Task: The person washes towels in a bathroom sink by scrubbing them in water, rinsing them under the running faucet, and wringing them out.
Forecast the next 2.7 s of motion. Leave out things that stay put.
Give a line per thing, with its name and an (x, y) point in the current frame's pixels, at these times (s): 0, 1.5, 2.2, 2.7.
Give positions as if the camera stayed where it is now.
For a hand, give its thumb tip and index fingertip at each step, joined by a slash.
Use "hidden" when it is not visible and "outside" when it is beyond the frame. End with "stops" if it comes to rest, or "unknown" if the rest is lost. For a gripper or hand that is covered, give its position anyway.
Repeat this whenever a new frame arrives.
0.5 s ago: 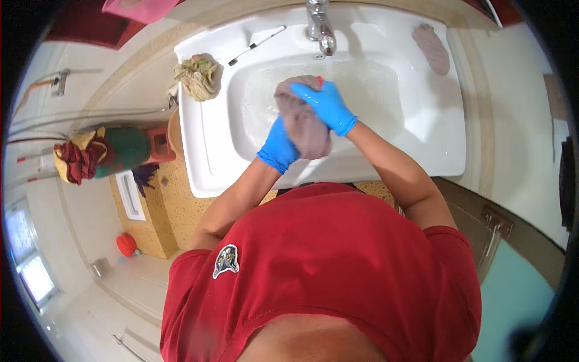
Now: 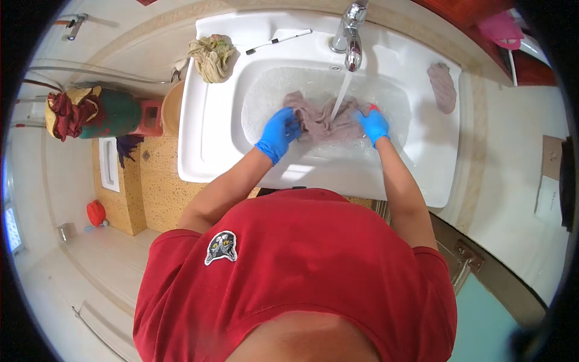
wet mauve towel: (326, 119) (331, 102) (329, 149) (297, 138)
left hand: (289, 113)/(293, 110) (288, 125)/(297, 125) (307, 115)/(329, 125) (279, 113)/(304, 116)
right hand: (356, 112)/(364, 116) (340, 120)/(346, 110) (334, 175)/(322, 135) (358, 64)/(373, 43)

